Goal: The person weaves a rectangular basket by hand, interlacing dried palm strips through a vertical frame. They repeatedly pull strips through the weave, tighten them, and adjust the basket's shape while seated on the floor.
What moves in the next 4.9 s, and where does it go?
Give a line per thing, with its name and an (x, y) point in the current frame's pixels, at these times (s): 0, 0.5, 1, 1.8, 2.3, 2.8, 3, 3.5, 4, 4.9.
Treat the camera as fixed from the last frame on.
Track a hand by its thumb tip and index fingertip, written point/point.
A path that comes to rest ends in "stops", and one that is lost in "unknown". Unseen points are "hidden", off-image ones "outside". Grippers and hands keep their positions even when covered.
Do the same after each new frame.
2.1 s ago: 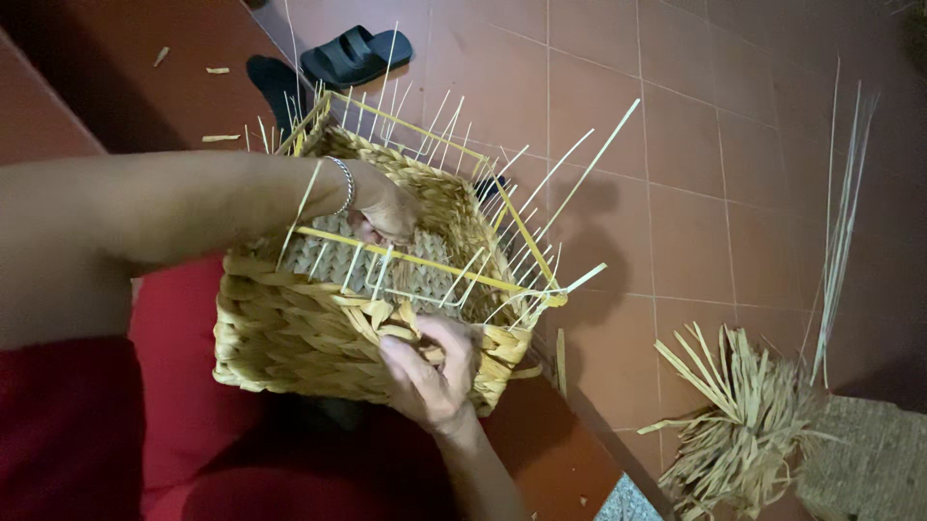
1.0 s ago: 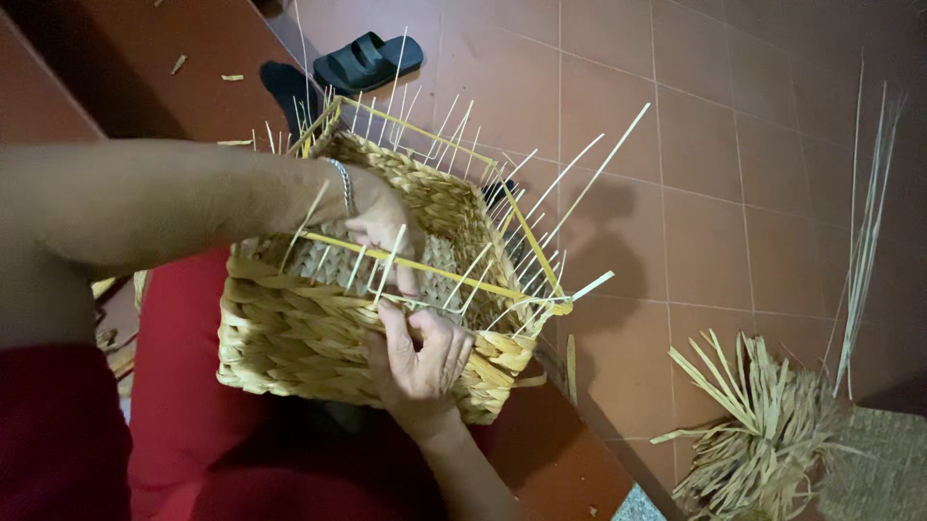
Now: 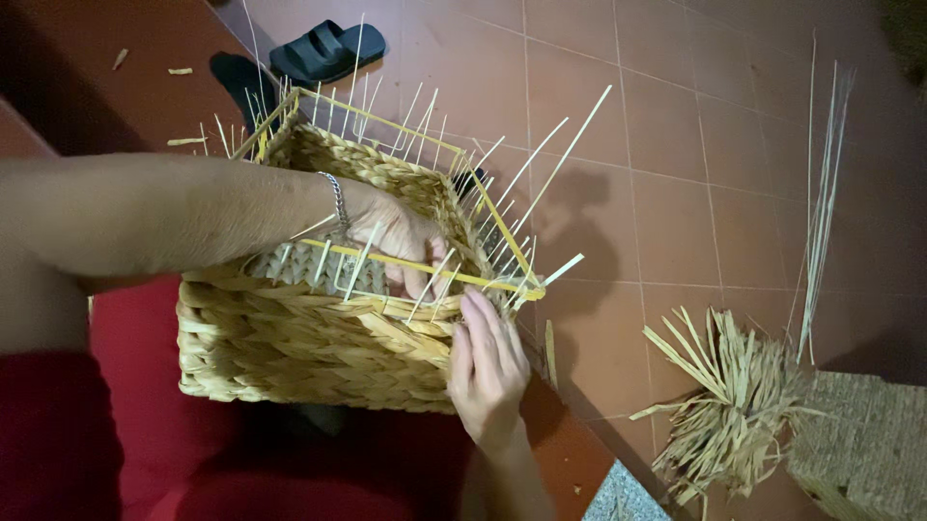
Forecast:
left hand: (401, 272)/(403, 279) (395, 208)/(398, 217) (205, 268)/(203, 226) (195, 208)/(160, 169) (338, 274)/(360, 244) (339, 281)/(355, 258) (383, 275)/(384, 257) (401, 263)/(415, 255) (421, 321)/(400, 284) (389, 319)/(392, 299)
right hand: (463, 326)/(471, 302) (454, 327)/(447, 314) (427, 288)/(422, 290) (481, 328)/(485, 315) (414, 372)/(428, 378) (506, 306)/(538, 333) (494, 346)/(506, 343) (440, 331)/(441, 306) (456, 287)/(459, 290) (439, 276)/(454, 277)

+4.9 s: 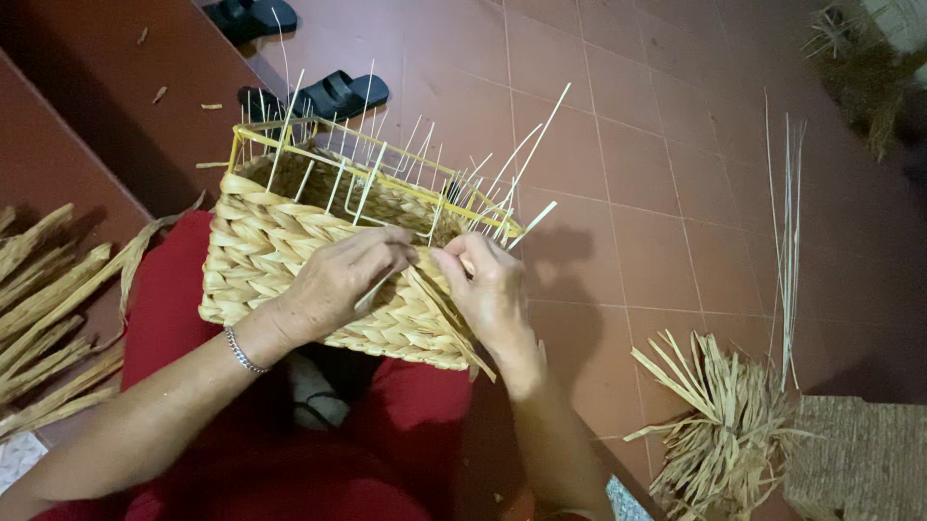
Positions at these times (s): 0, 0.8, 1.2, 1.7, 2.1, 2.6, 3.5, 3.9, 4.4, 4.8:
woven rectangular basket: (358, 250) (396, 237) (412, 236) (396, 246) (391, 243) (378, 245) (356, 250) stops
long dried palm strip: hidden hidden hidden hidden hidden outside (354, 284) (349, 373) (368, 357) (309, 333)
left hand: (392, 282)/(396, 260) (219, 220)/(210, 199) (77, 273)/(65, 267) (20, 267)/(21, 268) (56, 248)/(48, 263) (47, 213)/(39, 193) (357, 286)/(364, 311) (453, 286)/(450, 315) (354, 366)/(351, 397) (284, 345)/(302, 339)
right hand: (433, 251)/(446, 253) (520, 266)/(521, 273) (529, 255)/(536, 252) (513, 269)/(518, 261) (491, 271)/(495, 268) (461, 274)/(467, 267) (383, 268)/(364, 255) (505, 223)/(469, 234) (561, 202)/(522, 211) (415, 310)/(428, 271)

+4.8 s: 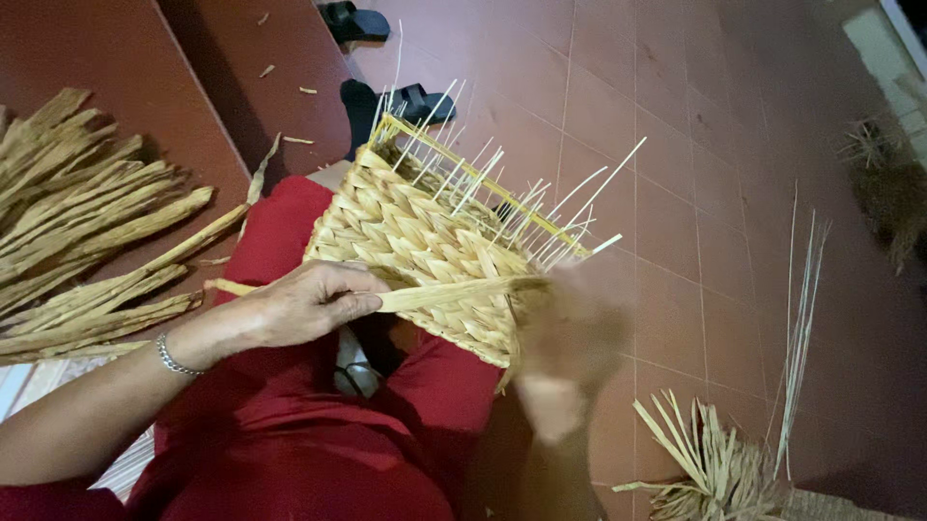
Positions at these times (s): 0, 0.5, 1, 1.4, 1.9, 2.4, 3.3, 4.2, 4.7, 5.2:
long dried palm strip: (413, 298) (387, 320) (384, 368) (817, 405) (567, 318) (588, 324) (563, 303) (527, 323) (516, 324) (529, 307)
left hand: (376, 307)/(387, 306) (334, 313)/(354, 302) (243, 357)/(238, 362) (405, 293)/(417, 282) (485, 262)/(482, 256) (473, 288)/(479, 276) (499, 253)/(521, 228) (502, 284)/(517, 259) (505, 258)/(505, 244) (505, 264)/(512, 255)
right hand: (518, 295)/(541, 265) (405, 352)/(396, 360) (532, 384)/(509, 364) (798, 412)/(795, 387) (532, 285)/(541, 285) (493, 265)/(513, 274) (519, 307)/(524, 295) (539, 279)/(548, 272) (526, 289)/(532, 297) (519, 329)/(540, 323)

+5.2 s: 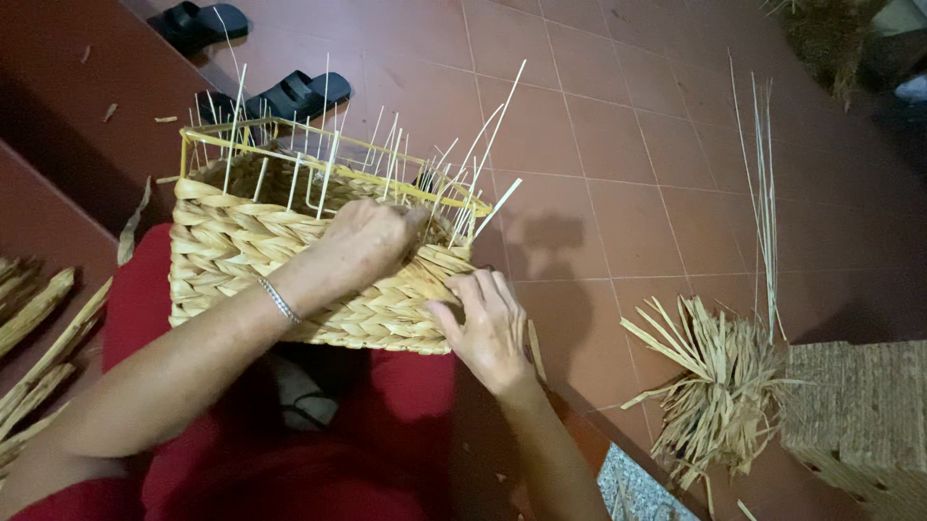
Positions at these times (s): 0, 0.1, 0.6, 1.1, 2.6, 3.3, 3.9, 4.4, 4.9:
long dried palm strip: (442, 275) (445, 277) (649, 190) (481, 245) (549, 296) (576, 368) (513, 299) (508, 315) (543, 302)
left hand: (407, 237)/(411, 225) (412, 237)/(417, 236) (410, 275)/(436, 251) (410, 254)/(417, 246) (426, 266)/(462, 240) (452, 256)/(451, 230) (432, 280)/(427, 268) (442, 237)/(440, 225) (458, 247)/(465, 241)
right hand: (434, 303)/(452, 289) (434, 299)/(449, 290) (442, 251)/(441, 244) (446, 243)/(468, 234) (466, 261)/(463, 246) (465, 245)/(458, 254) (458, 248)/(471, 239) (468, 263)/(473, 266) (482, 311)/(486, 303)

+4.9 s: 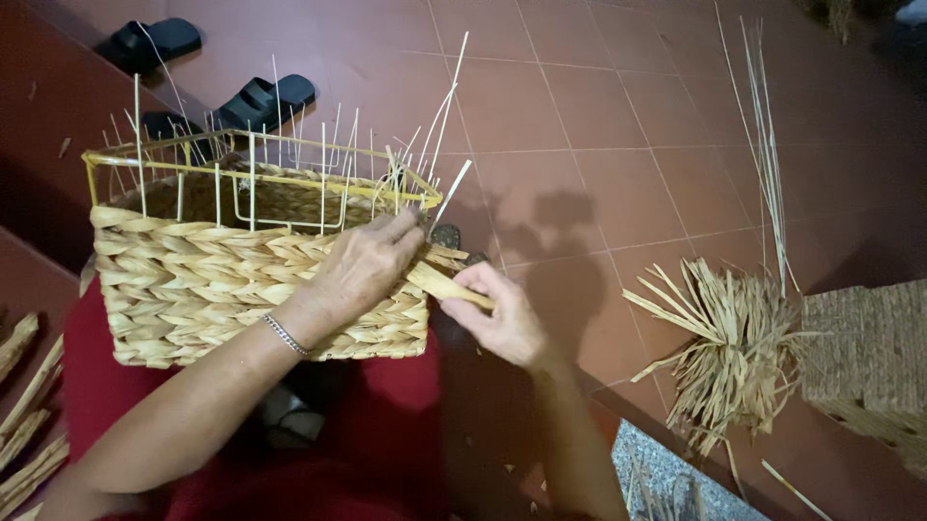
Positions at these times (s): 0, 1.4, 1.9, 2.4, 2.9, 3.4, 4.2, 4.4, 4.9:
long dried palm strip: (452, 289) (522, 169) (445, 227) (463, 217) (493, 219) (493, 219) hidden hidden hidden
left hand: (414, 238)/(418, 230) (446, 260)/(406, 260) (219, 322)/(214, 290) (134, 269)/(102, 244) (134, 275)/(97, 256) (139, 268)/(96, 253) stops
right hand: (443, 303)/(447, 294) (428, 217)/(441, 215) (480, 239)/(476, 220) (522, 228)/(506, 240) (550, 250)/(567, 250) (419, 211)/(439, 197) (423, 207)/(434, 203) (431, 209)/(435, 199) (438, 214)/(437, 198)

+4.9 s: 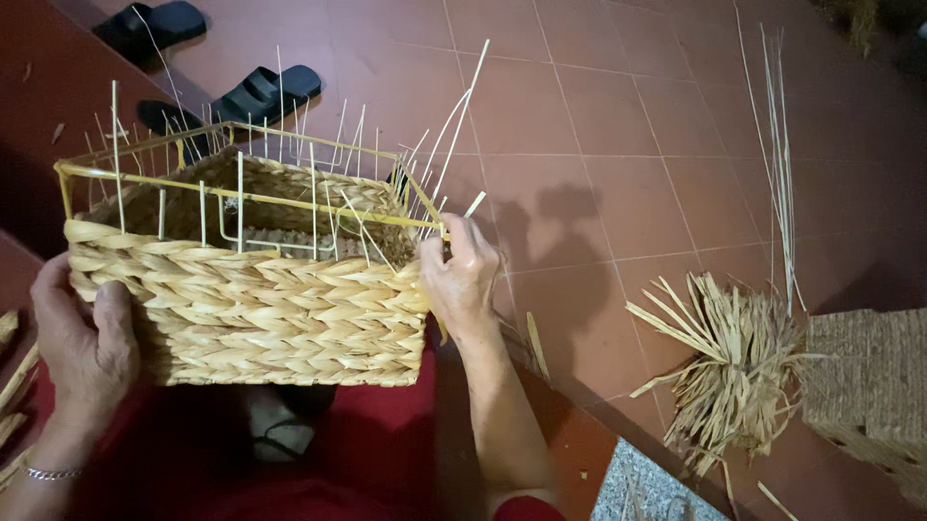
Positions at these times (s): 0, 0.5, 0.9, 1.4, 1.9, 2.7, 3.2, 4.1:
left hand: (116, 285)/(73, 260) (120, 288)/(71, 259) (117, 290)/(70, 260) (114, 290)/(74, 264) (119, 282)/(75, 262) (390, 262)/(388, 257) (415, 255)/(412, 231) (386, 257)/(385, 240)
right hand: (443, 234)/(443, 218) (436, 230)/(439, 228) (424, 227)/(441, 223) (433, 230)/(434, 208) stops

